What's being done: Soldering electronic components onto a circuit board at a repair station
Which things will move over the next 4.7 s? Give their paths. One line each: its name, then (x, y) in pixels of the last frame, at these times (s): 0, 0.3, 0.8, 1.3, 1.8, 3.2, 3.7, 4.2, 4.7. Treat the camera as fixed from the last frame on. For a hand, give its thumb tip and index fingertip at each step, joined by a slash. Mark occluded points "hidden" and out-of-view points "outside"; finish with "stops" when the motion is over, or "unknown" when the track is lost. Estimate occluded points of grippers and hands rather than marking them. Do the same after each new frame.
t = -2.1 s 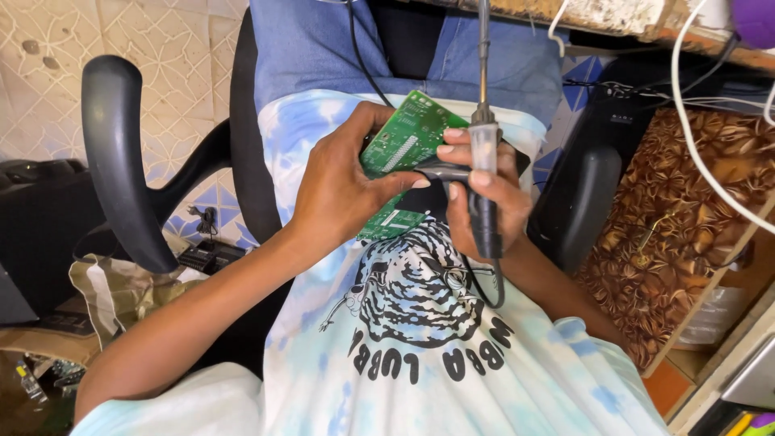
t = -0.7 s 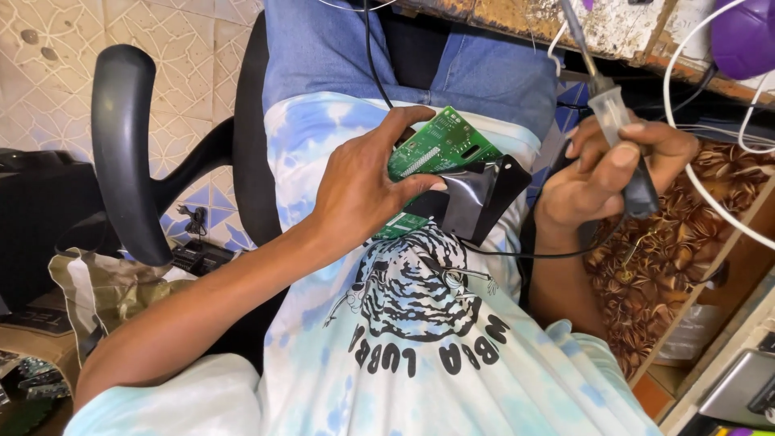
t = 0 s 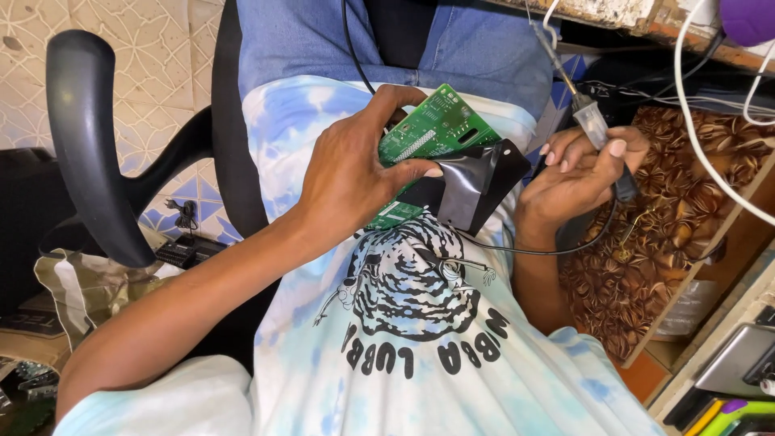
soldering iron: (585, 113) (586, 109) (585, 110) (564, 183) (548, 171) (553, 199) (558, 185) (554, 181) (552, 181)
right hand: (619, 146)/(604, 139) (622, 148)/(605, 142) (623, 148)/(607, 138) (630, 208)/(615, 187) (614, 185)/(599, 172) (586, 234)/(581, 225) (603, 213)/(593, 206) (601, 210)/(581, 202) (601, 209)/(582, 203)

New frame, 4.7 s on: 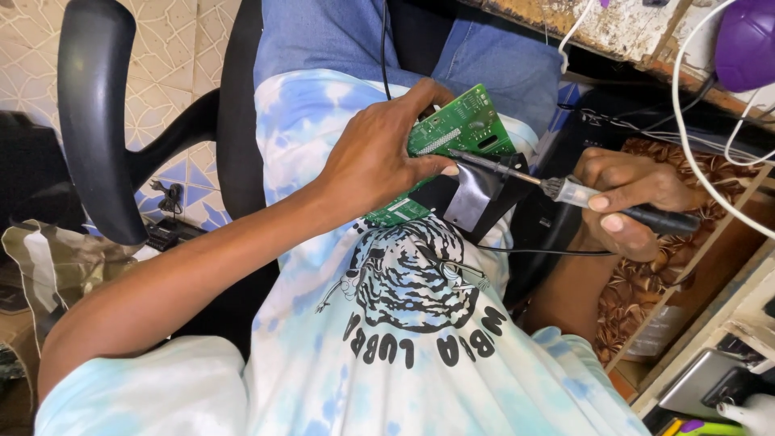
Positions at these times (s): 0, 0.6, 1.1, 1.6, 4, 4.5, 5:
green circuit board with black sheet: (444, 154) (446, 153) (448, 154) (450, 155) (451, 150) (451, 137) (448, 132)
left hand: (462, 171)/(449, 116) (463, 170)/(448, 119) (464, 169)/(449, 116) (467, 172)/(452, 119) (473, 150)/(462, 99) (475, 140)/(462, 79) (472, 131)/(462, 70)

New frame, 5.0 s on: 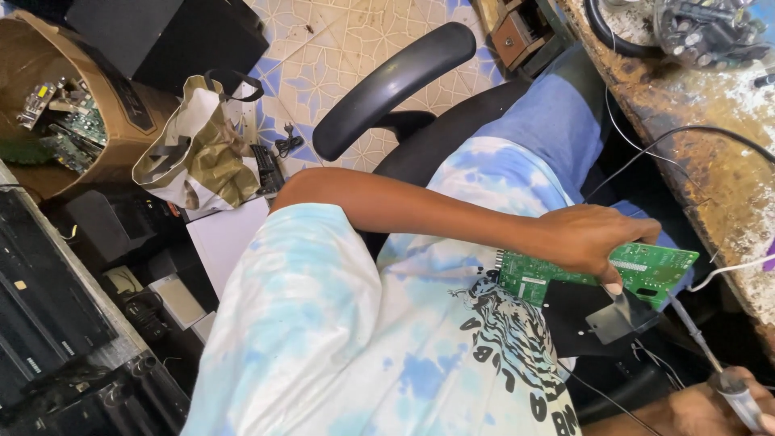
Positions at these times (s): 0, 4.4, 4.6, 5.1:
green circuit board with black sheet: (593, 276) (591, 291) (605, 285) (633, 286)
soldering iron: hidden (737, 401) (714, 395) (719, 391)
left hand: (613, 289)/(639, 248) (613, 305)/(634, 262) (616, 297)/(636, 259) (640, 302)/(648, 260)

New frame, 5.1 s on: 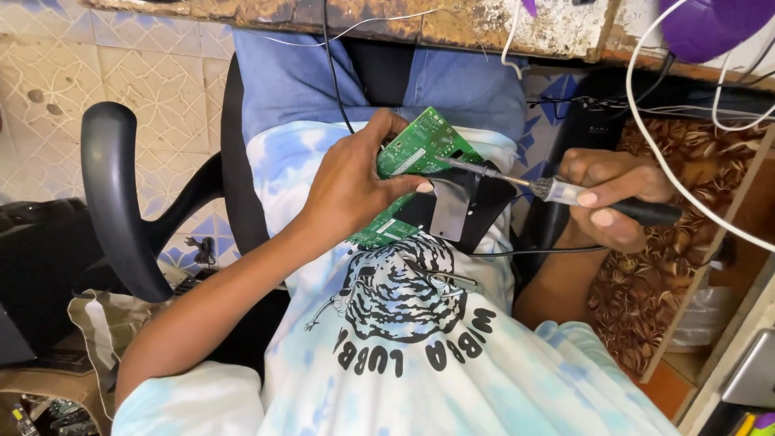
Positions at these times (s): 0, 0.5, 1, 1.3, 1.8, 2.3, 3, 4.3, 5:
green circuit board with black sheet: (418, 179) (420, 177) (399, 182) (393, 177) (411, 176) (415, 173) (420, 175) (430, 185) (429, 182)
soldering iron: (553, 190) (539, 196) (555, 184) (507, 197) (520, 207) (578, 182) (372, 410) (575, 179) (559, 182)
left hand: (435, 186)/(407, 147) (435, 183)/(407, 145) (425, 178)/(397, 138) (425, 174)/(399, 114) (439, 181)/(415, 128) (444, 182)/(415, 128) (449, 178)/(413, 133) (448, 196)/(432, 138) (448, 191)/(433, 136)
right hand: (597, 213)/(583, 202) (574, 222)/(566, 215) (609, 213)/(600, 198) (560, 247)/(548, 224) (590, 263)/(554, 245) (671, 206)/(603, 208) (440, 429)/outside (631, 197)/(608, 184) (588, 190)/(576, 187)

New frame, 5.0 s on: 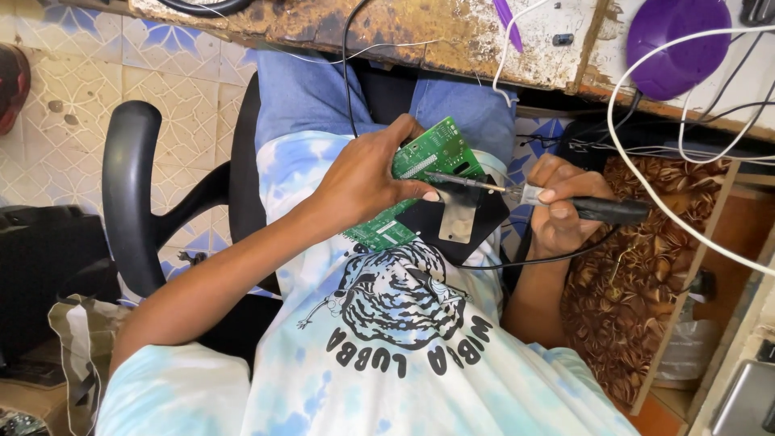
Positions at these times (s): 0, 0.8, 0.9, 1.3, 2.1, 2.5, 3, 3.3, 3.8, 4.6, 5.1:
soldering iron: (530, 195) (535, 198) (535, 197) (549, 186) (548, 180) (546, 179) (546, 177) (551, 177) (549, 174) (543, 169) (542, 169)
left hand: (431, 198)/(419, 148) (432, 196)/(423, 144) (433, 196)/(423, 145) (433, 185)/(422, 138) (443, 191)/(422, 148) (440, 190)/(419, 149) (441, 189)/(422, 147) (442, 190)/(424, 148) (444, 187)/(425, 149) (440, 188)/(423, 150) (437, 190)/(421, 141)
right hand: (555, 202)/(546, 201) (559, 208)/(551, 205) (559, 208)/(551, 205) (582, 200)/(571, 195) (577, 192)/(571, 189) (576, 187)/(568, 186) (582, 176)/(573, 178) (589, 177)/(582, 180) (587, 170)/(574, 174) (588, 161)/(566, 166) (586, 163)/(565, 167)

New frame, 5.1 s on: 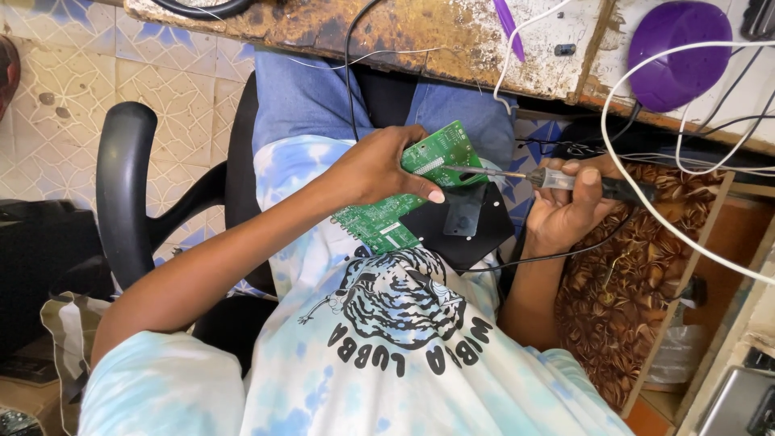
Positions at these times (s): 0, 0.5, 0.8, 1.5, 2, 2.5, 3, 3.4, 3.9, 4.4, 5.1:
left hand: (440, 197)/(425, 147) (440, 200)/(423, 130) (441, 200)/(427, 130) (441, 196)/(426, 133) (441, 195)/(427, 135) (441, 192)/(428, 136) (439, 188)/(427, 137) (440, 188)/(428, 140) (439, 187)/(428, 143) (440, 187)/(430, 147) (433, 188)/(425, 156)
right hand: (589, 174)/(568, 177) (584, 173)/(588, 174) (595, 172)/(576, 180) (586, 168)/(572, 178) (587, 171)/(576, 177) (585, 170)/(567, 178) (595, 172)/(577, 177) (592, 167)/(574, 176) (591, 168)/(571, 178) (588, 170)/(568, 177) (607, 180)/(579, 171)

